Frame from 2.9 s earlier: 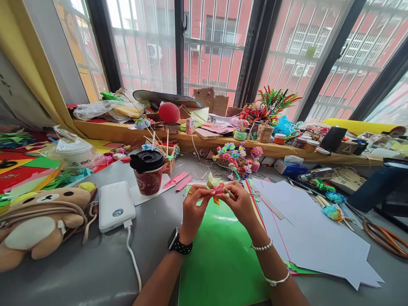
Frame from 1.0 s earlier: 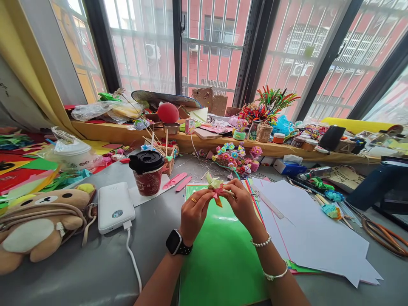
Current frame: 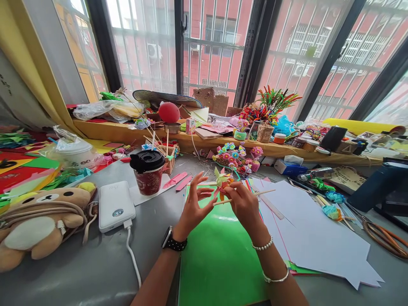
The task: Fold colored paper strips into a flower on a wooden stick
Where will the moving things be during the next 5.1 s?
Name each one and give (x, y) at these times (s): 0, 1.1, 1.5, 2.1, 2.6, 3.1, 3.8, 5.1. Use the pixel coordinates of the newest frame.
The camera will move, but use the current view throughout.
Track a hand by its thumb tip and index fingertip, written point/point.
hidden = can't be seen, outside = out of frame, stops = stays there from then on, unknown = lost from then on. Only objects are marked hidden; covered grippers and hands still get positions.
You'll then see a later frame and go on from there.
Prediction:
multicolored folded paper flower: (223, 182) (213, 193) (213, 193) (205, 188) (210, 192) stops
thin wooden stick: (245, 196) (239, 196) (238, 195) (240, 185) (236, 193) (235, 199) (234, 199) (237, 199)
left hand: (215, 200)/(203, 174) (217, 205)/(214, 184) (216, 205)/(214, 186) (212, 196)/(206, 180) (215, 199)/(210, 184) stops
right hand: (226, 192)/(221, 191) (219, 196)/(216, 201) (218, 196)/(215, 199) (233, 186)/(225, 181) (226, 191)/(224, 190) (219, 199)/(218, 198) (216, 199)/(215, 199) (215, 196)/(215, 198)

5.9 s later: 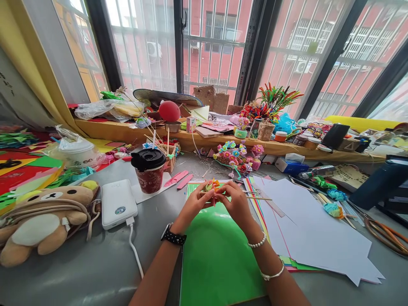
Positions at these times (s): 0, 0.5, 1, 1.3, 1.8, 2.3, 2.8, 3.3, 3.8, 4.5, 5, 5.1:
multicolored folded paper flower: (212, 190) (213, 190) (213, 190) (212, 190) (212, 191) (212, 190) (213, 191) (214, 193) (208, 189) (221, 205) stops
thin wooden stick: (240, 196) (239, 197) (239, 197) (239, 197) (238, 198) (236, 198) (235, 197) (235, 198) (234, 201) (233, 194) (231, 197) (231, 198)
left hand: (215, 190)/(214, 182) (210, 186)/(214, 181) (212, 186)/(214, 181) (211, 185)/(212, 180) (212, 186)/(213, 180) (211, 186)/(211, 180) (219, 201)/(214, 182) (218, 199)/(215, 186) (213, 191)/(210, 187) (218, 196)/(217, 195) stops
right hand: (216, 193)/(216, 195) (215, 194)/(218, 196) (214, 195)/(217, 197) (214, 194)/(216, 195) (215, 193)/(217, 197) (216, 191)/(216, 195) (216, 194)/(218, 197) (217, 194)/(216, 196) (216, 204)/(213, 195) (219, 190)/(224, 198) (216, 191)/(218, 198) (215, 192)/(217, 197)

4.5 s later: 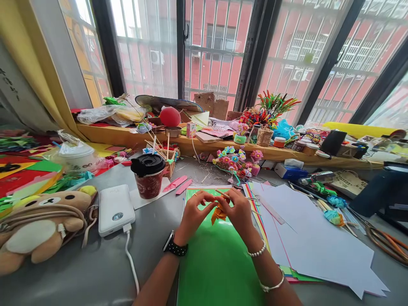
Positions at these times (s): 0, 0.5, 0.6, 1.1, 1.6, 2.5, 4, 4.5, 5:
multicolored folded paper flower: (219, 212) (217, 212) (217, 211) (217, 213) (216, 219) (215, 212) (215, 216) stops
right hand: (218, 196)/(222, 204) (215, 197)/(217, 204) (213, 198)/(216, 204) (217, 200)/(216, 196) (217, 203)/(218, 203) (215, 200)/(218, 198) (217, 203)/(220, 204) (217, 201)/(218, 199) (221, 197)/(218, 198)

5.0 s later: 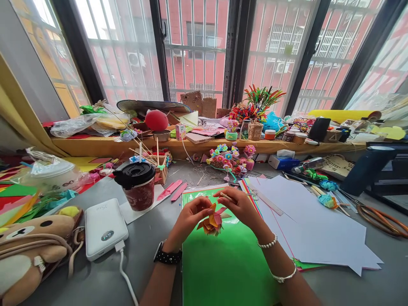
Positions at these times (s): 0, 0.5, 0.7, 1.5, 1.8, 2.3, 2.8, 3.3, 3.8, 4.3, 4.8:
multicolored folded paper flower: (212, 222) (212, 224) (212, 224) (215, 227) (215, 227) (215, 226) (216, 226) (215, 226) (215, 226) (215, 227) (215, 231)
left hand: (215, 210)/(212, 209) (213, 210)/(210, 210) (211, 210)/(208, 208) (216, 214)/(214, 212) (217, 214)/(212, 211) (217, 215)/(213, 212) (218, 216)/(214, 212) (218, 215)/(214, 213) (217, 214)/(214, 212) (217, 214)/(213, 212) (215, 219)/(213, 215)
right hand: (218, 199)/(215, 201) (216, 204)/(218, 208) (219, 203)/(220, 208) (217, 211)/(222, 212) (217, 210)/(221, 211) (218, 211)/(221, 213) (219, 212)/(222, 213) (218, 212)/(223, 213) (218, 211)/(222, 212) (217, 211)/(221, 212) (220, 215)/(220, 217)

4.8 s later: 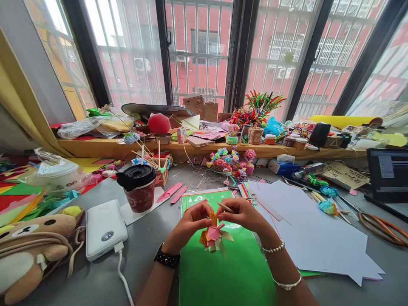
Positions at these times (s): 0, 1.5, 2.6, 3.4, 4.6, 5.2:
multicolored folded paper flower: (213, 235) (211, 233) (210, 223) (210, 218) stops
thin wooden stick: (228, 209) (228, 209) (224, 198) (221, 198) (218, 197) (218, 202)
left hand: (213, 222)/(211, 218) (215, 219)/(212, 217) (212, 210)/(210, 210) (210, 209)/(209, 208) stops
right hand: (218, 218)/(218, 221) (215, 216)/(218, 218) (213, 209)/(214, 210) (212, 207)/(213, 208) stops

